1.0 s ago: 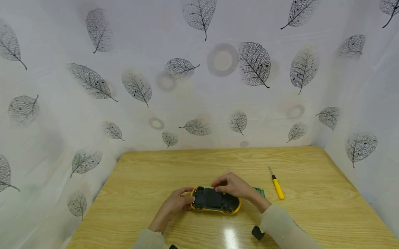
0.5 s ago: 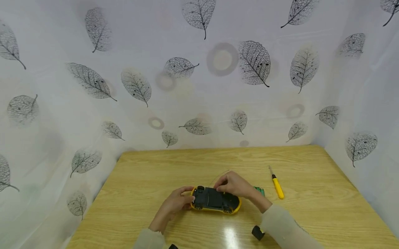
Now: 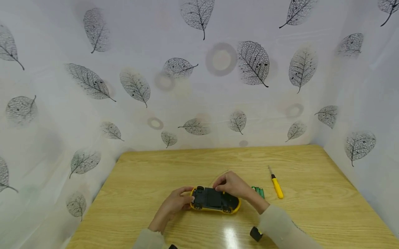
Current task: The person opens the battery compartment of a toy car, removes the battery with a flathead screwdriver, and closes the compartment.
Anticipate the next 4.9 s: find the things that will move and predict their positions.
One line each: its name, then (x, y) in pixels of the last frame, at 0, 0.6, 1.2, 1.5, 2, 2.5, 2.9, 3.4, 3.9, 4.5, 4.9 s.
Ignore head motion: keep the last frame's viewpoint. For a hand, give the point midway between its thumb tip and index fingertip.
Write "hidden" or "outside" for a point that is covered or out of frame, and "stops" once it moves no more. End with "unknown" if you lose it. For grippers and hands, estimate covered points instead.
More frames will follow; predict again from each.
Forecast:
right hand: (213, 189) (215, 189) (215, 190) (215, 191) (214, 200) (215, 200) (214, 200) (214, 202) (218, 197) (216, 201) (216, 200)

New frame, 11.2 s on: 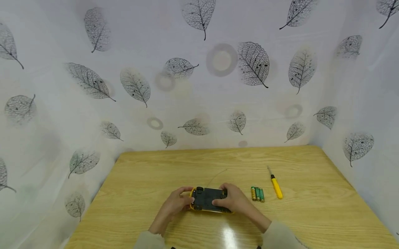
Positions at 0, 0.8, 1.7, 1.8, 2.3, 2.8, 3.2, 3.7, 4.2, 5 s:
yellow toy car: (214, 200) (214, 201) (214, 201) (214, 201) (214, 201) (213, 200) (213, 199) (213, 196) (214, 193) (214, 192)
right hand: (215, 198) (216, 195) (219, 195) (219, 195) (225, 194) (232, 192) (232, 189) stops

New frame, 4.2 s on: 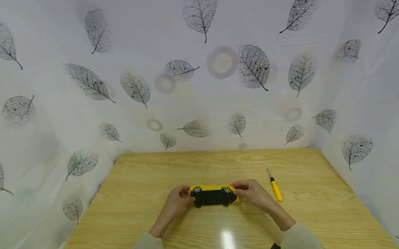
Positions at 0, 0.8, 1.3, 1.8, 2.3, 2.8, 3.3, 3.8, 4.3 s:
right hand: (231, 189) (232, 190) (232, 191) (232, 194) (232, 198) (233, 204) stops

